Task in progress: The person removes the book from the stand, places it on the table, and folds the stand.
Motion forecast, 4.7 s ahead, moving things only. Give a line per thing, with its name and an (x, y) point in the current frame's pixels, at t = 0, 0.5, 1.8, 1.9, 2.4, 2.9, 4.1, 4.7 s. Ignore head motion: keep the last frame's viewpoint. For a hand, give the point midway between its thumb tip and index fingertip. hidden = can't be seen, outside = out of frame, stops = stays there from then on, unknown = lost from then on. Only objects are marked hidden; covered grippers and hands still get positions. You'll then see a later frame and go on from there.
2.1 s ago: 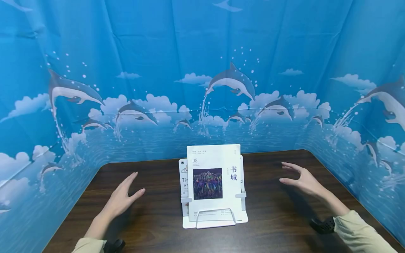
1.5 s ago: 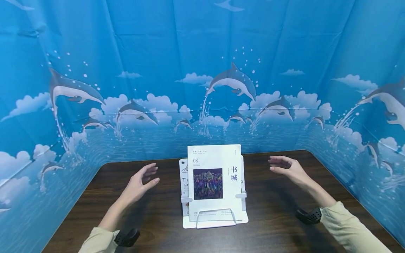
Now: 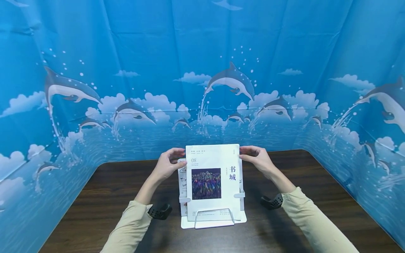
left hand: (181, 156) (185, 157) (184, 156) (184, 156) (183, 159) (183, 164) (184, 176) (184, 173)
right hand: (234, 152) (230, 155) (232, 154) (232, 154) (232, 157) (231, 168) (232, 172) (231, 168)

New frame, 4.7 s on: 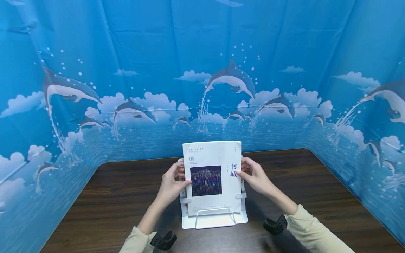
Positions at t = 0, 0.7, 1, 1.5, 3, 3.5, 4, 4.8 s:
white book with dark cover picture: (213, 179) (214, 169) (214, 165) (216, 158) (251, 165) (267, 177) (282, 191) (289, 201)
left hand: (184, 173) (185, 164) (184, 160) (184, 154) (217, 159) (233, 168) (248, 181) (258, 193)
right hand: (232, 168) (232, 159) (232, 155) (235, 149) (272, 152) (287, 161) (298, 172) (303, 184)

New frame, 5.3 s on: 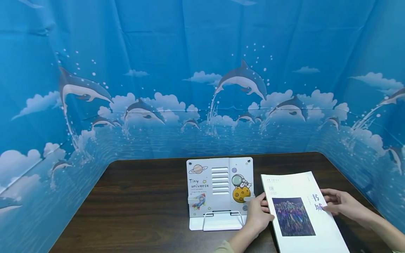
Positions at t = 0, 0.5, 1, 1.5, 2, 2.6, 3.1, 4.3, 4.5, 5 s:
left hand: (266, 205) (270, 213) (269, 216) unknown
right hand: (317, 200) (315, 207) (313, 209) (313, 210) (313, 207) (308, 192) (292, 182) (250, 176) stops

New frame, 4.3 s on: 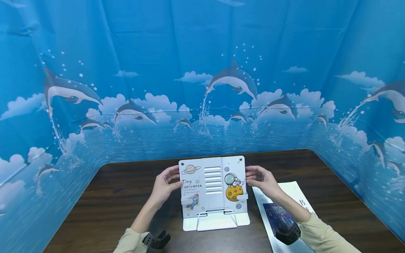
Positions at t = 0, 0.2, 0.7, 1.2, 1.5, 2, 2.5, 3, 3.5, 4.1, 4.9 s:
left hand: (176, 175) (177, 176) (177, 176) (174, 180) (174, 185) (180, 194) (183, 196) (181, 181) (181, 183) (181, 186) (185, 196)
right hand: (242, 175) (241, 176) (240, 176) (236, 171) (233, 167) (230, 164) (229, 162) (234, 186) (236, 201) (237, 200) (232, 189)

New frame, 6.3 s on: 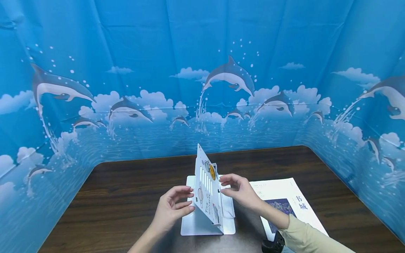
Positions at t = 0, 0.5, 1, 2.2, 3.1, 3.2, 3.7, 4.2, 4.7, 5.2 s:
white folding book stand with space cartoons: (209, 194) (209, 194) (209, 194) (210, 193) (209, 194) (209, 194) (207, 194) (204, 194) (202, 197) (202, 198)
left hand: (188, 198) (190, 201) (195, 206) (189, 209) (190, 197) (188, 187) (187, 185) (178, 188) (168, 196) (163, 208)
right hand: (216, 185) (206, 212) (202, 210) (204, 210) (204, 209) (204, 208) (200, 211) (200, 208) (216, 198) (220, 197)

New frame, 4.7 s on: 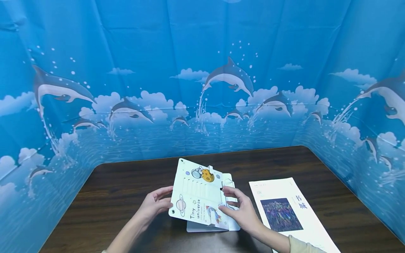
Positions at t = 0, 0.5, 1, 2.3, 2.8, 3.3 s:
left hand: (169, 196) (164, 208) (163, 212) (170, 204) stops
right hand: (216, 198) (220, 197) (225, 194) (220, 204) (219, 206) (219, 207)

